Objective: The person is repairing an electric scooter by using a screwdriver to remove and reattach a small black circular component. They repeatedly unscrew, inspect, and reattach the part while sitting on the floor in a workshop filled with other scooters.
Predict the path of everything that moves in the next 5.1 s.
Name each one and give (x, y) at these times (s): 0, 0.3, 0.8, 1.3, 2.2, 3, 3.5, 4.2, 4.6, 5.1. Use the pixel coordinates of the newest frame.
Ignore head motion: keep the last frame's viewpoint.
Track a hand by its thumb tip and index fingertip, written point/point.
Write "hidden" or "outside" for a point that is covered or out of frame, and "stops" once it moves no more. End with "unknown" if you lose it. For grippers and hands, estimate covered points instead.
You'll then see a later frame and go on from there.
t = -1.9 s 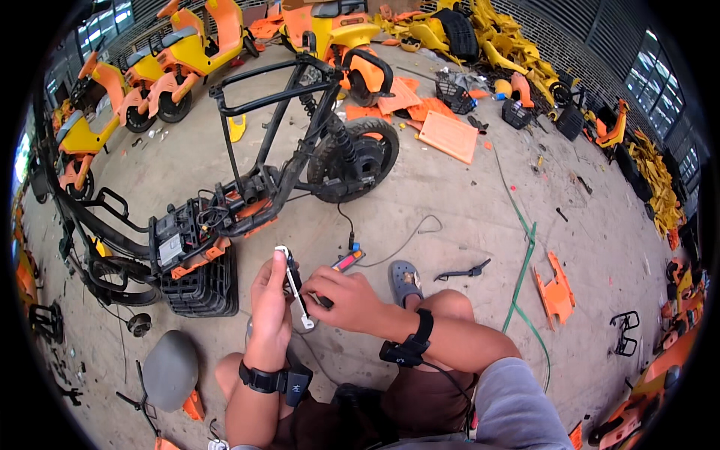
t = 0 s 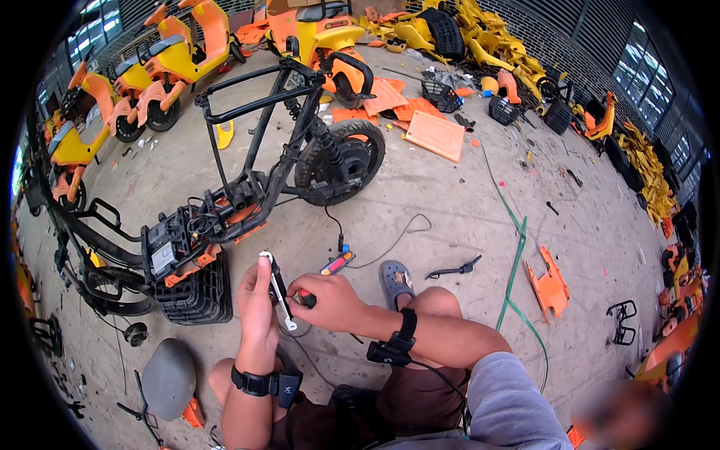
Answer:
black oval component with white bracket: (279, 290) (281, 288) (256, 285) (237, 292) (249, 285) (227, 285) (217, 288) stops
black and red screwdriver: (305, 298) (309, 295) (351, 308) (363, 343) (334, 250) (338, 252) (311, 285) (307, 288) stops
left hand: (261, 260)/(271, 263) (262, 259)/(276, 262) (226, 252)/(250, 257) (203, 261)/(230, 268) (218, 258)/(248, 263) (191, 279)/(210, 257) (175, 273)/(205, 251) (176, 274)/(206, 255) stops
right hand: (294, 303)/(295, 293) (295, 301)/(297, 290) (317, 273)/(322, 277) (349, 324)/(354, 327) (328, 218)/(337, 228) (372, 202)/(361, 216) (350, 236)/(341, 246) (346, 240)/(336, 253) (346, 240)/(336, 252) (346, 248)/(337, 257)

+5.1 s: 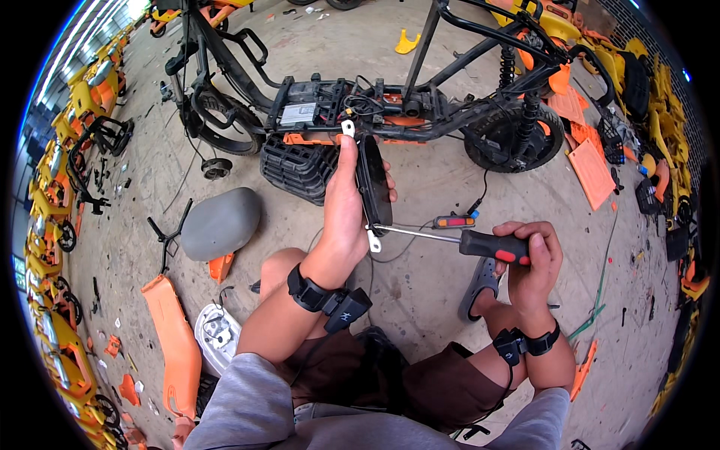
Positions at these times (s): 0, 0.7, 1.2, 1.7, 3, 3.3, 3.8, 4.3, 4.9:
black and red screwdriver: (467, 242) (464, 239) (464, 240) (457, 234) (467, 231) (466, 230) (469, 231) (471, 227) (496, 225)
left hand: (340, 139)/(380, 143) (356, 142)/(381, 158) (356, 140)/(379, 158) (350, 139)/(378, 160) (362, 148)/(385, 165) (359, 149)/(381, 170) (366, 147)/(386, 174) (361, 143)/(385, 166) (367, 144)/(389, 167)
right hand: (537, 234)/(519, 234) (526, 221)/(508, 221) (515, 233)/(514, 212) (506, 246)/(529, 197) (528, 237)/(535, 195) (513, 234)/(526, 197) (520, 226)/(526, 192) (530, 222)/(536, 187) (545, 214)/(543, 188)

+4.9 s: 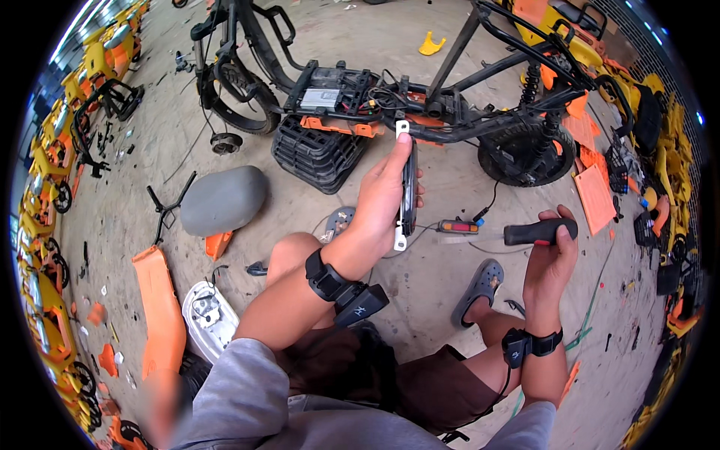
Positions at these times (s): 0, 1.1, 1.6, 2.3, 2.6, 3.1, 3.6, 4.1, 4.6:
black oval component with white bracket: (408, 186) (451, 221) (450, 220) (448, 220) (448, 219) (444, 220) (424, 213) (434, 216) (437, 213)
black and red screwdriver: (512, 234) (468, 263) (464, 261) (461, 262) (459, 265) (457, 264) (423, 250) (443, 259) (454, 258)
left hand: (401, 136)/(417, 163) (468, 181)/(460, 186) (470, 184)/(460, 188) (470, 185)/(460, 189) (468, 184)/(458, 188) (465, 182)/(453, 186) (441, 165)/(437, 193) (451, 181)/(446, 189) (454, 175)/(441, 182)
right hand: (560, 228)/(559, 204) (448, 261)/(454, 252) (444, 260)/(450, 252) (441, 262)/(448, 252) (441, 261)/(448, 252) (439, 261)/(447, 253) (417, 257)/(430, 250) (431, 260)/(439, 252) (434, 253)/(440, 244)

